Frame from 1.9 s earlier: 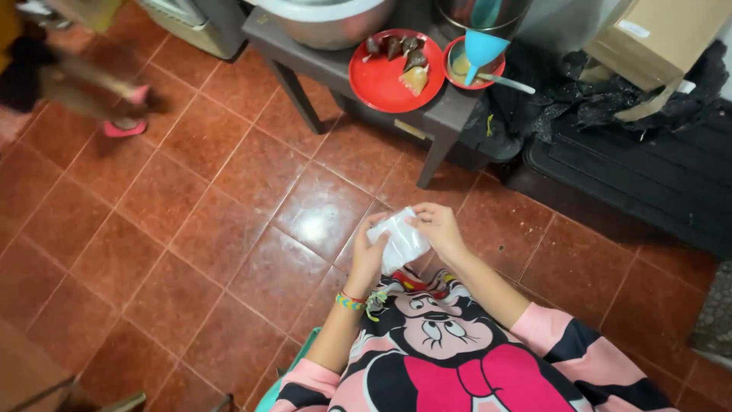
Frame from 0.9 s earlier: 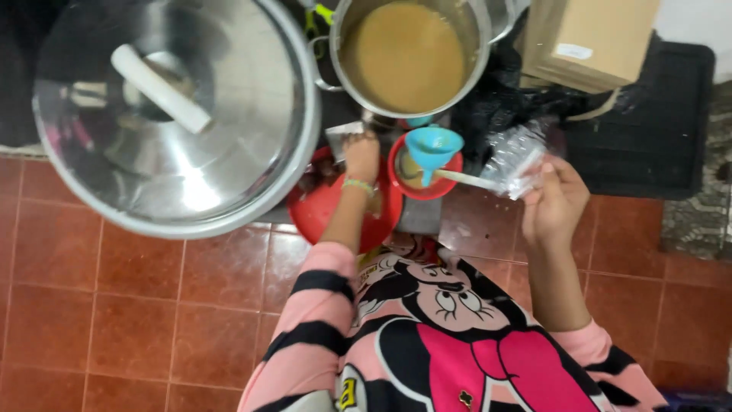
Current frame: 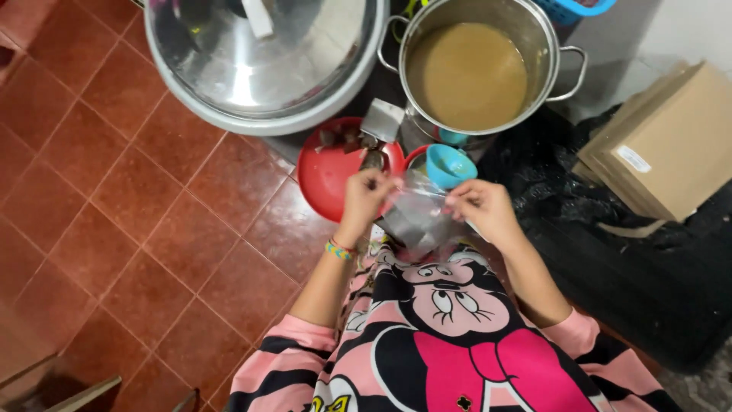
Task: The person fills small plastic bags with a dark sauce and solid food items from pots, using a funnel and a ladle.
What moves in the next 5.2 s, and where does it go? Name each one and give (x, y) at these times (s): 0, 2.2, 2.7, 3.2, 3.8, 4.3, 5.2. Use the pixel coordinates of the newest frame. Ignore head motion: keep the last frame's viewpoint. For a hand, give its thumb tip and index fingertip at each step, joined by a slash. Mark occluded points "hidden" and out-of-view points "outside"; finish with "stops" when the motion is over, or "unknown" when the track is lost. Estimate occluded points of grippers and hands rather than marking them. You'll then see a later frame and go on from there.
small clear plastic bag: (421, 215) hidden (359, 261) (419, 228) (423, 206) (412, 194) (427, 216)
left hand: (405, 181)/(393, 188) (416, 287)/(413, 279) (394, 276)/(375, 275) (423, 243)/(407, 236) (413, 214)/(417, 210) (408, 203)/(407, 200) (439, 212)/(430, 199)

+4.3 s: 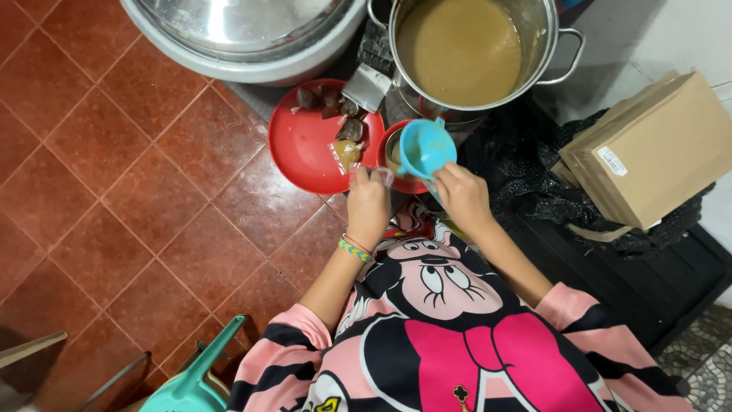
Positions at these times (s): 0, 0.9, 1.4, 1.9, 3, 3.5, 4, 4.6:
small clear plastic bag: (383, 179) (393, 202) (409, 204) hidden hidden hidden hidden hidden
blue plastic funnel: (426, 149) (427, 158) (396, 144) hidden hidden hidden (337, 201) (343, 184)
metal ladle: (437, 203) (437, 203) (432, 192) (427, 183) (489, 0) (517, 28) (463, 51) (468, 23)
left hand: (377, 187)/(377, 183) (406, 199)/(398, 185) (408, 200)/(396, 192) unknown
right hand: (434, 178)/(434, 177) (445, 205)/(441, 206) (410, 209)/(420, 177) (437, 205)/(454, 186) (522, 23)/(523, 19) (535, 22)/(536, 28) (487, 58)/(483, 59) (479, 38)/(485, 41)

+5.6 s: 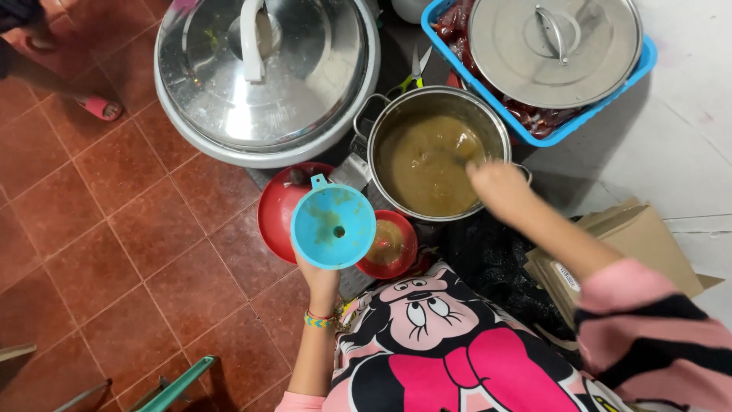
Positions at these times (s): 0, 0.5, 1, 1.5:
blue plastic funnel: (333, 225) (343, 222) (347, 220) (390, 186)
metal ladle: (467, 160) (429, 157) (469, 170) (496, 168)
left hand: (325, 238)/(303, 229) (354, 229)/(319, 216) (356, 234)/(322, 224) (378, 217)/(359, 205)
right hand: (479, 176)/(476, 175) (448, 159)/(449, 160) (481, 161)/(475, 164) (531, 160)/(514, 159)

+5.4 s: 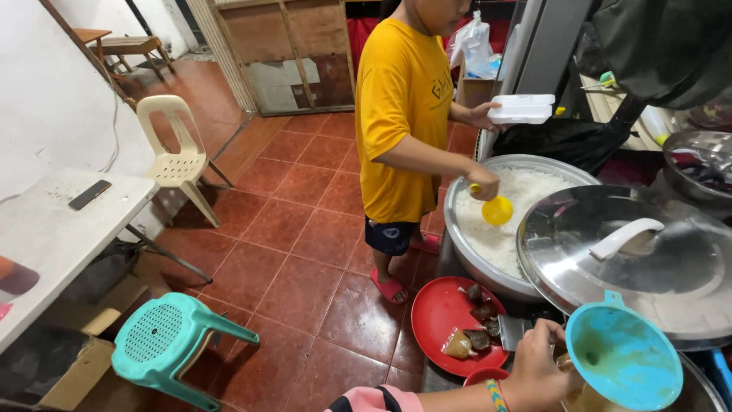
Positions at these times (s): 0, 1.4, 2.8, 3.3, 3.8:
small clear plastic bag: (583, 395) hidden (247, 366) (84, 315) (52, 209)
blue plastic funnel: (622, 356) (538, 369) hidden hidden hidden
left hand: (582, 368)/(562, 340) (542, 358)/(521, 333) (250, 365)/(237, 360) (95, 314)/(80, 312) (52, 211)/(36, 215)
right hand: (593, 399)/(594, 387) (604, 408)/(646, 390) unknown

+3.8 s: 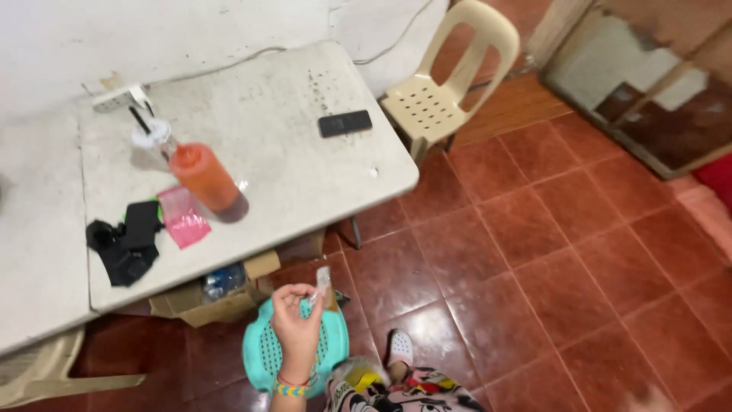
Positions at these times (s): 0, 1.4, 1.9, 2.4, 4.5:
small clear plastic bag: (324, 291) (400, 236) outside outside outside
left hand: (320, 292)/(300, 289) (403, 245)/(404, 247) outside outside outside

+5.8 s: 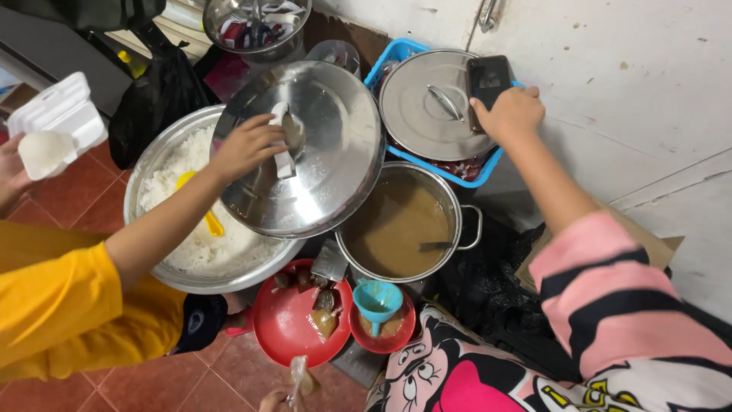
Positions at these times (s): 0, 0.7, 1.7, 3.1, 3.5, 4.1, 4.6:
small clear plastic bag: (302, 379) (419, 331) (429, 291) (310, 401) (309, 364) (287, 376) (346, 344)
black smartphone: (489, 87) (497, 101) stops
left hand: (262, 140)/(275, 127) (374, 289)/(376, 261) (420, 332)/(433, 328) outside/(276, 408) (282, 377)/(286, 375) (283, 380)/(282, 388) (362, 367)/(359, 346)
right hand: (468, 107)/(507, 111) (422, 327)/(415, 327) (410, 309)/(401, 303) (282, 341)/(275, 344) (293, 329)/(296, 332) (301, 363)/(299, 357) (362, 337)/(359, 340)

